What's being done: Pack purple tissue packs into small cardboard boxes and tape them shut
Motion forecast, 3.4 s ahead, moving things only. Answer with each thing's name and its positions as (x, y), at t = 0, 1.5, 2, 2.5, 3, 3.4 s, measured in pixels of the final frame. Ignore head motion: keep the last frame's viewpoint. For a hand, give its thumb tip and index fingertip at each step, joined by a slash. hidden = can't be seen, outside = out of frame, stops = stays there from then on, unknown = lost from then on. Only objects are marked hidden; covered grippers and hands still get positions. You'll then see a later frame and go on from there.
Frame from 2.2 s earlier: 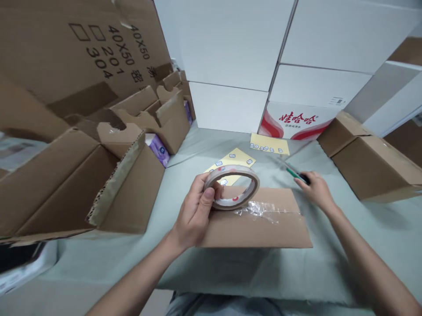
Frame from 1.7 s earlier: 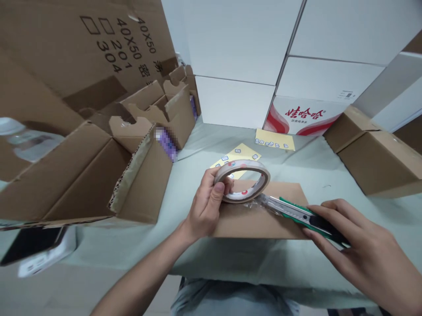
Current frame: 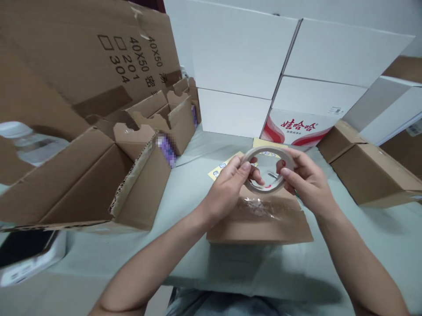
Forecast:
roll of clear tape: (267, 169) (297, 177) stops
small cardboard box: (260, 218) (212, 243) (175, 227) (178, 229) (169, 245) (176, 259)
small blue and white sticker: hidden hidden hidden hidden (193, 232) (186, 243)
left hand: (250, 159)/(257, 162) (182, 239)/(188, 188) (140, 215)/(147, 188) (145, 206)/(156, 180) (147, 220)/(149, 189) (179, 243)/(164, 216)
right hand: (285, 166)/(281, 150) (231, 244)/(236, 184) (233, 174)/(229, 172) (229, 164)/(231, 161) (215, 244)/(197, 237) (209, 266)/(189, 241)

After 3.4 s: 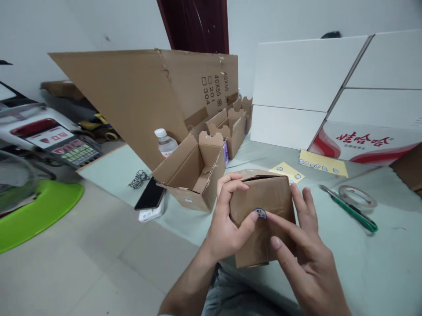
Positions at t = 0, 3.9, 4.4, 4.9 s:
small cardboard box: (194, 173) (287, 202) (287, 204) (316, 235)
left hand: (257, 211)/(248, 190) (240, 210)/(242, 211) (242, 217)/(244, 211) (270, 253)/(266, 216)
right hand: (274, 239)/(263, 213) (349, 222)/(336, 213) (336, 243)/(333, 211) unknown

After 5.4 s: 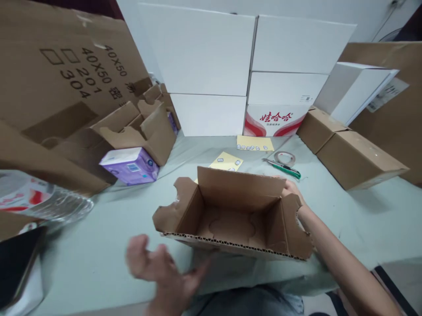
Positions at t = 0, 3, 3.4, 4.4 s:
purple tissue pack: (130, 166) (127, 163) (127, 169) (254, 182)
left hand: (210, 238)/(167, 244) (154, 170)/(100, 162) (142, 175)/(100, 163) unknown
right hand: (274, 187)/(270, 187) (243, 170)/(243, 172) (268, 165)/(268, 168) (259, 229)/(259, 148)

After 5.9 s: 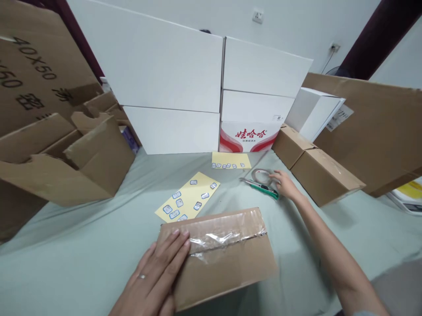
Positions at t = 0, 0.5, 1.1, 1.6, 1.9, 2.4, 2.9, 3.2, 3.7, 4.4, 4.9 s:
roll of clear tape: (264, 178) (263, 180) (228, 245) (212, 282) (222, 260) (213, 230) (172, 257) (137, 263) (185, 239) (186, 263) (184, 255)
right hand: (268, 175)/(268, 171) (273, 181)/(268, 185) (246, 244)/(226, 212) (229, 267)/(225, 262) (235, 225)/(239, 230) (233, 234)/(240, 237) (241, 233)/(245, 241) (229, 241)/(229, 245) (241, 226)/(235, 244) (230, 233)/(242, 245) (226, 234)/(239, 250)

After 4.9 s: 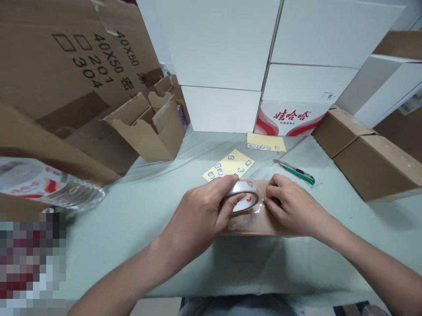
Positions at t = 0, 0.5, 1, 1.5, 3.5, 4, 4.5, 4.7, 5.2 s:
roll of clear tape: (239, 197) (219, 198) (223, 201) (222, 197) (156, 205) hidden hidden hidden hidden
green utility knife: (295, 172) (295, 172) (295, 172) (294, 169) (301, 186) stops
small cardboard box: (257, 213) (257, 213) (257, 213) (257, 213) hidden (217, 224) (193, 242) (189, 239) (183, 232)
left hand: (236, 190)/(239, 186) (218, 196)/(213, 194) (218, 201)/(216, 200) (211, 200)/(216, 210) (204, 234)/(201, 195) (164, 191)/(182, 191) (163, 278)/(188, 229) (146, 265)/(179, 221) (139, 245)/(174, 208)
right hand: (265, 196)/(277, 210) (254, 197)/(267, 187) (274, 191)/(277, 167) (295, 173)/(297, 169) unknown

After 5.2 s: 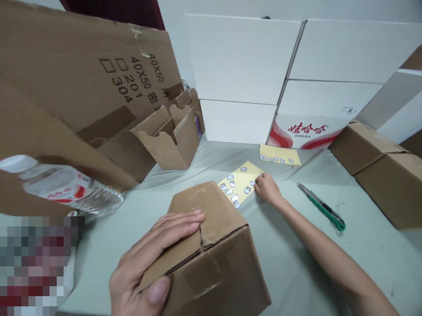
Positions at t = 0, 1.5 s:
small cardboard box: (208, 259) (195, 299)
small blue and white sticker: (260, 177) (193, 299)
right hand: (252, 184)/(253, 179) outside

